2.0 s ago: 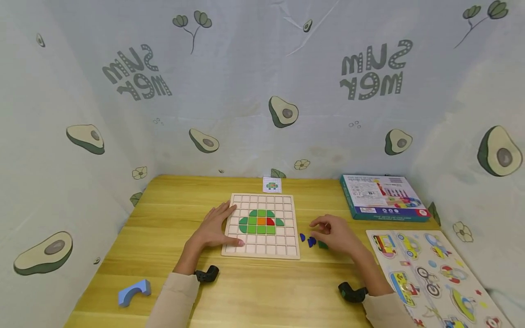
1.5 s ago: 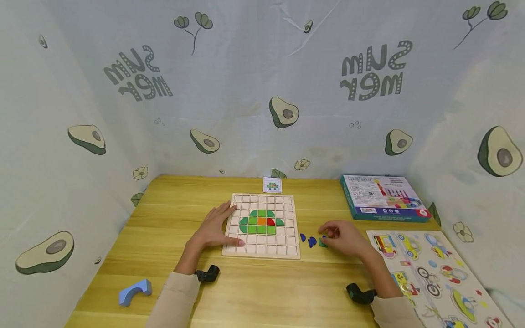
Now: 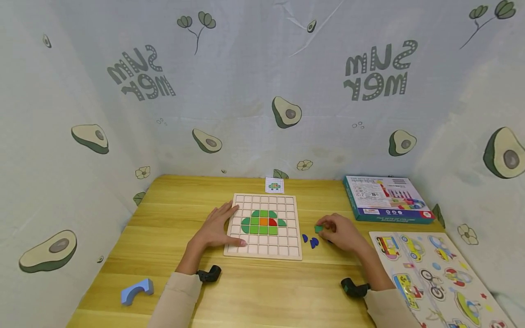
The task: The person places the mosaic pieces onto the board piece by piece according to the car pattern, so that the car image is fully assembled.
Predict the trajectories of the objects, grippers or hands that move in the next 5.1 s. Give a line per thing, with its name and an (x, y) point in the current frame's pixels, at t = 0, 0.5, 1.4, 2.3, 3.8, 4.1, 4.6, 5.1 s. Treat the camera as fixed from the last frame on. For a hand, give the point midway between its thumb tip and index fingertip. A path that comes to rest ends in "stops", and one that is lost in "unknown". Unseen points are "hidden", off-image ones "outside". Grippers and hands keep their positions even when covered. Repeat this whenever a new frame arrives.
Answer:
green quarter-circle mosaic piece: (318, 230) (310, 224) (286, 230) (282, 230) stops
blue semicircle mosaic piece: (316, 241) (316, 241) hidden hidden (317, 238) (317, 233) (318, 231) (305, 227)
right hand: (328, 231) (319, 227) (295, 233) (291, 233) (327, 238) (328, 235) (329, 235) (316, 230)

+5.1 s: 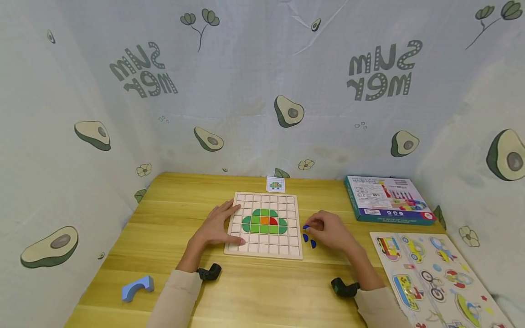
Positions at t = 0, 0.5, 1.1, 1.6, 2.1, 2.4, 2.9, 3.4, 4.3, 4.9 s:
blue semicircle mosaic piece: (306, 227) (281, 228) (258, 232) (254, 236) stops
right hand: (317, 230) (291, 232) (268, 237) (263, 239) (263, 238) (270, 234) (297, 232) (314, 237) stops

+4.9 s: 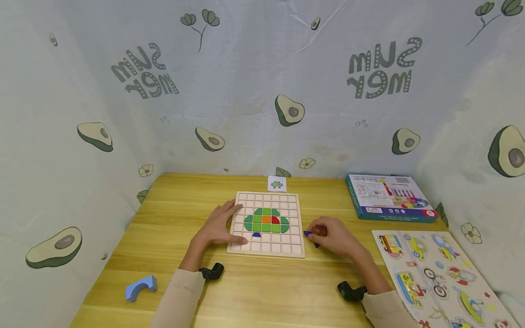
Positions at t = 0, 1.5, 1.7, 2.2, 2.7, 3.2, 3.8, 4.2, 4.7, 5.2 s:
blue semicircle mosaic piece: (308, 233) (258, 237) stops
blue semicircle mosaic piece: (317, 245) (317, 245) (317, 245) (317, 245) (317, 245) (317, 244) (317, 244) (318, 239) (318, 238) (310, 230)
right hand: (319, 237) (267, 241) (266, 242) (266, 241) (272, 240) (299, 236) (322, 238) (327, 243) (329, 242) (319, 233)

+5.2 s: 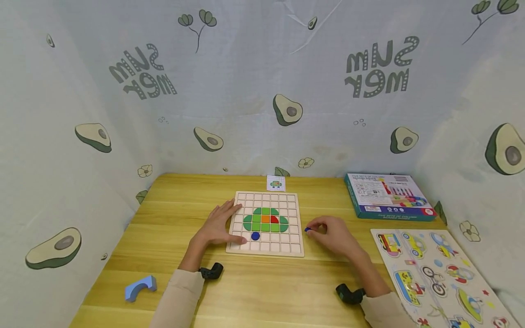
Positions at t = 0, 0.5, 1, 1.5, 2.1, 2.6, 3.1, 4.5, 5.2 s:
blue semicircle mosaic piece: (308, 230) (290, 231) (277, 233) stops
blue semicircle mosaic piece: (334, 236) (334, 236) (334, 236) (334, 236) (334, 236) (334, 236) hidden (327, 230) (302, 230)
right hand: (318, 233) (300, 234) (286, 238) (283, 239) (284, 239) (302, 234) (327, 233) (335, 234) (311, 233)

